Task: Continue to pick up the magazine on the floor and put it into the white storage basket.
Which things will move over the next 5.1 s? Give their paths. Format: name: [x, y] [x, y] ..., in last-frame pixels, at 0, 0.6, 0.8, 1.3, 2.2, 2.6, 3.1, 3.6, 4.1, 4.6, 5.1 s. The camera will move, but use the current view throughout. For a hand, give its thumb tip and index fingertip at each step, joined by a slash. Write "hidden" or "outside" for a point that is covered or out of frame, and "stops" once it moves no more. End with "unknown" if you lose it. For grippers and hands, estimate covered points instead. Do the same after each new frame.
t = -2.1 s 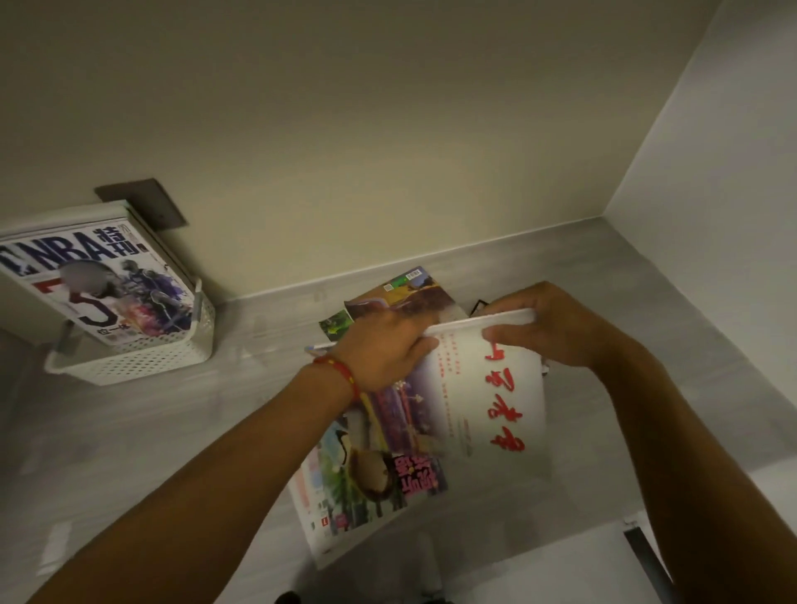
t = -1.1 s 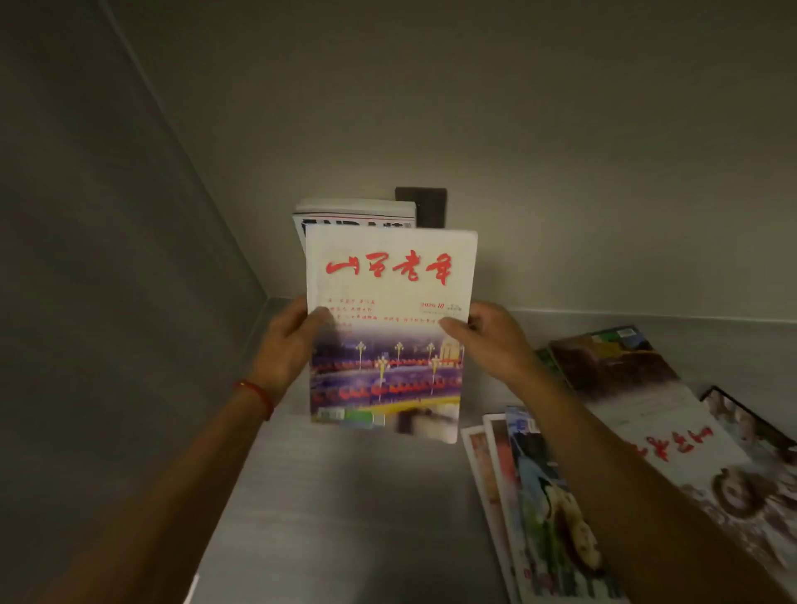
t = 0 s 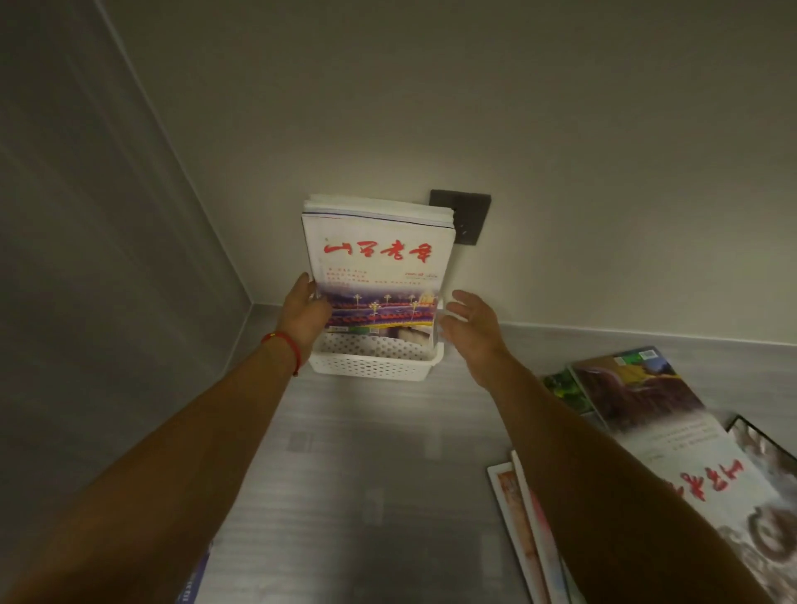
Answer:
white magazine with red calligraphy and purple night scene: [377, 279] [329, 264] [329, 264] [329, 264] [329, 264] [329, 264] hidden hidden hidden hidden hidden
white magazine with red calligraphy and brown landscape: [669, 430] [666, 435] [662, 435] [739, 427] [469, 357] [374, 254] [376, 282] stops
white magazine with red calligraphy and green landscape: [564, 391] [564, 391] [564, 391] [564, 391] [564, 391] [564, 391] [564, 391] [564, 391] [623, 446] [674, 438] [630, 466]
left hand: [334, 304]/[318, 281] [540, 517]/[551, 462] [544, 524]/[565, 470] [621, 492]/[630, 450] [397, 348]/[389, 324] [297, 259]/[304, 252] [325, 287]/[309, 279] [376, 373]/[374, 341] [553, 522]/[563, 474] [569, 501]/[579, 471] [577, 426]/[595, 414]
right hand: [441, 317]/[453, 293] [716, 479]/[736, 465] [722, 487]/[763, 481] outside [547, 371]/[542, 372] [451, 260]/[450, 272] [439, 299]/[430, 304] [543, 394]/[535, 379] [680, 498]/[727, 490] [756, 459]/[750, 447] [674, 392]/[663, 378]

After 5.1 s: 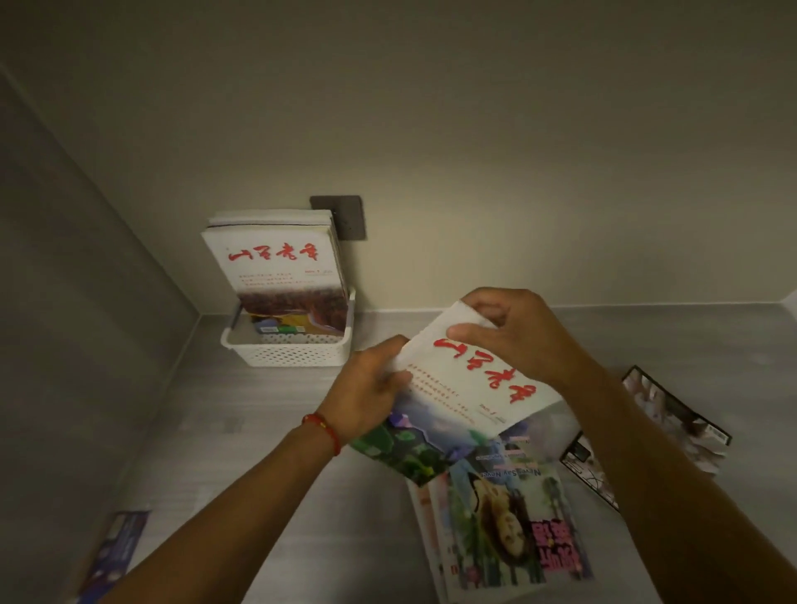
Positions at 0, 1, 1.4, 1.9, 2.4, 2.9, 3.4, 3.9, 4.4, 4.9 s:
white magazine with red calligraphy and green landscape: [448, 396] [251, 261] [272, 292] [275, 239] stops
magazine with woman in blue and pink title: [511, 517] [511, 517] [511, 517] [511, 517] [500, 492] [494, 470] [358, 390] [258, 264] [280, 298] [285, 291]
left hand: [411, 369]/[421, 357] [207, 273]/[215, 273] [233, 293]/[241, 289] [282, 368]/[287, 342] [436, 507]/[454, 465] [453, 426]/[453, 382] [298, 371]/[306, 379] [203, 286]/[205, 299] [239, 301]/[247, 302] [247, 321]/[241, 304]
right hand: [454, 327]/[451, 318] [320, 262]/[330, 261] [340, 288]/[342, 293] [460, 388]/[460, 391] [507, 486]/[561, 479] [501, 425]/[493, 419] [437, 382]/[458, 356] [303, 255]/[306, 267] [320, 289]/[320, 301] [338, 308]/[339, 303]

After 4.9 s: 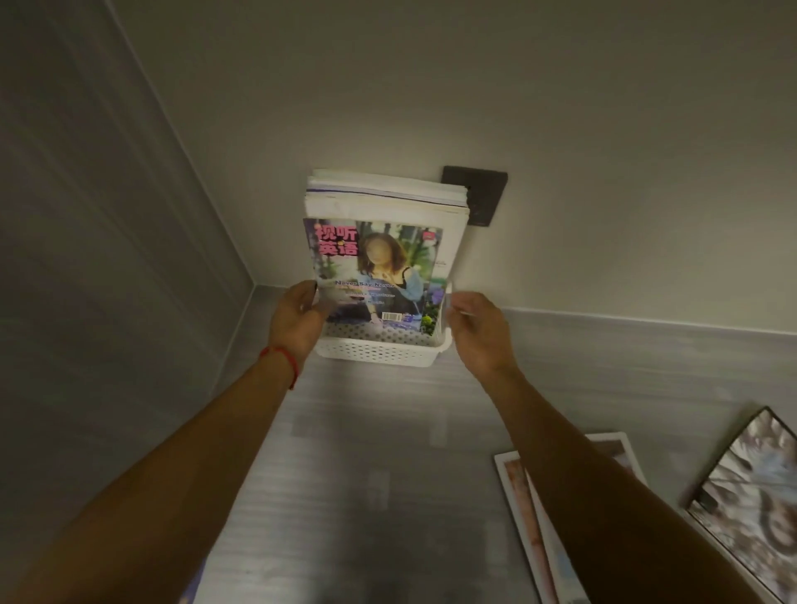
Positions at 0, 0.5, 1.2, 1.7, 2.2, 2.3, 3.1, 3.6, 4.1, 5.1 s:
red-titled magazine with blue and red sunset cover: [610, 457] [618, 557] [719, 595] [533, 477] [381, 333] [366, 280] [372, 284] [373, 275] [376, 265] [376, 265]
red-titled magazine with pink and orange cover: [523, 517] [523, 517] [523, 517] [523, 517] [523, 517] [523, 517] [523, 517] [523, 517] [574, 548] [535, 471]
left hand: [330, 308]/[320, 286] [501, 528]/[515, 485] [626, 530]/[628, 465] [465, 430]/[474, 413] [317, 319]/[330, 305] [300, 284]/[312, 277] [317, 281]/[328, 292] [324, 303]/[331, 292] [521, 535]/[538, 497] [528, 446]/[529, 431]
right hand: [450, 308]/[449, 301] [651, 535]/[662, 512] [669, 533]/[647, 502] [639, 433]/[669, 397] [446, 328]/[444, 323] [435, 285]/[437, 283] [433, 286]/[430, 291] [450, 321]/[444, 307] [633, 542]/[644, 538] [640, 440]/[634, 413]

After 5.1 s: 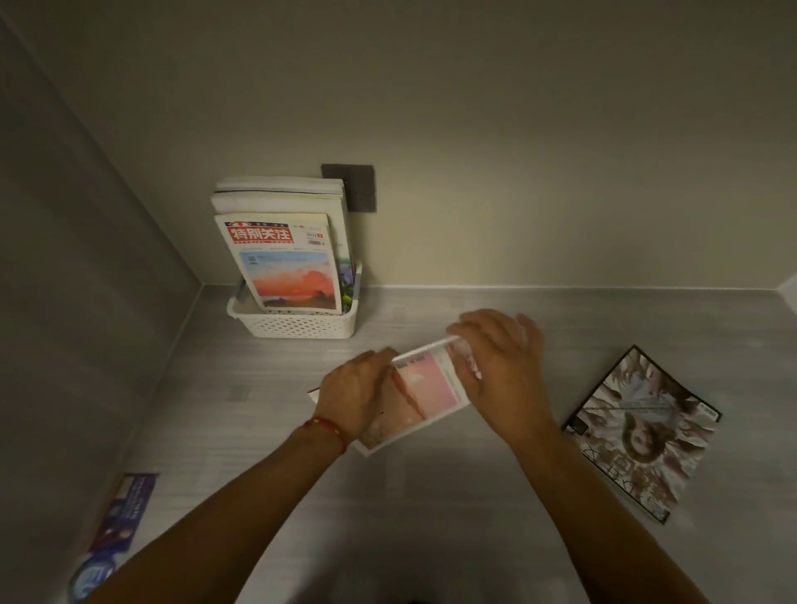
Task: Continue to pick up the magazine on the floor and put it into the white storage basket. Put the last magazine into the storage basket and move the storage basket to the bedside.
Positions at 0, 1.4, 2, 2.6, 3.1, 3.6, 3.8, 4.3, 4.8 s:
red-titled magazine with pink and orange cover: [406, 396] [289, 268] [286, 266] [286, 266] [286, 266] [286, 266] [286, 266] [286, 266] hidden
black-bordered magazine with girl surrounded by hands: [643, 431] [643, 431] [643, 431] [627, 431] [530, 402] [421, 387] [373, 356] [296, 258] [307, 281]
left hand: [391, 372]/[395, 362] [243, 269]/[249, 273] [325, 363]/[338, 346] [459, 484]/[473, 443] [490, 412]/[507, 367] [385, 371]/[392, 367] [316, 347]/[327, 331] [232, 258]/[232, 264] [250, 278]/[236, 271]
right hand: [462, 353]/[456, 332] [329, 262]/[325, 262] [490, 367]/[481, 355] [643, 448]/[699, 467] [576, 408]/[572, 371] [498, 334]/[514, 305] [407, 373]/[417, 334] [321, 249]/[327, 255] [325, 273]/[331, 266]

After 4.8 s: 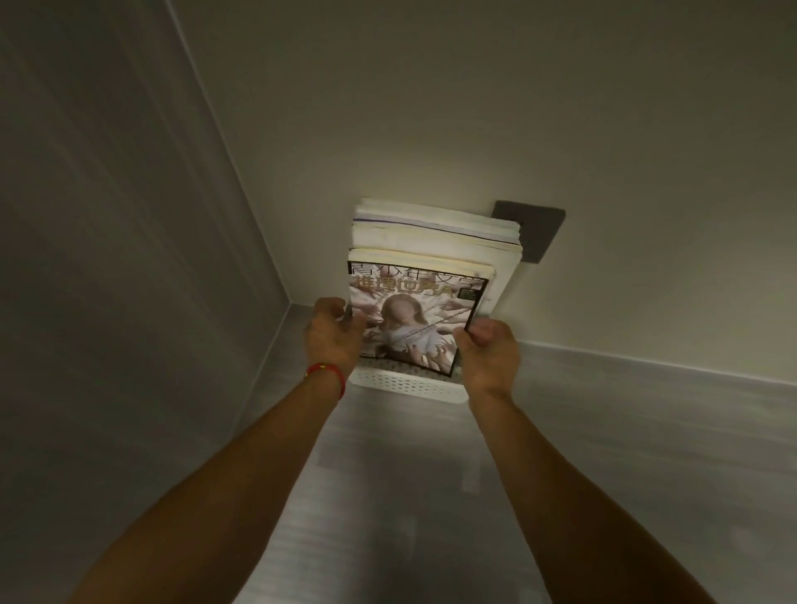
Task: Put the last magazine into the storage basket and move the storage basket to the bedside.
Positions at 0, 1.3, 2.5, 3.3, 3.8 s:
black-bordered magazine with girl surrounded by hands: [410, 319] [394, 401] [175, 582] [189, 555] [178, 558]
white perforated storage basket: [408, 385] [425, 485] outside outside outside
left hand: [362, 321]/[346, 309] [371, 448]/[351, 409] outside outside outside
right hand: [457, 330]/[469, 324] [442, 415]/[459, 374] [177, 603]/[176, 521] [258, 519]/[256, 479] [248, 509]/[249, 475]

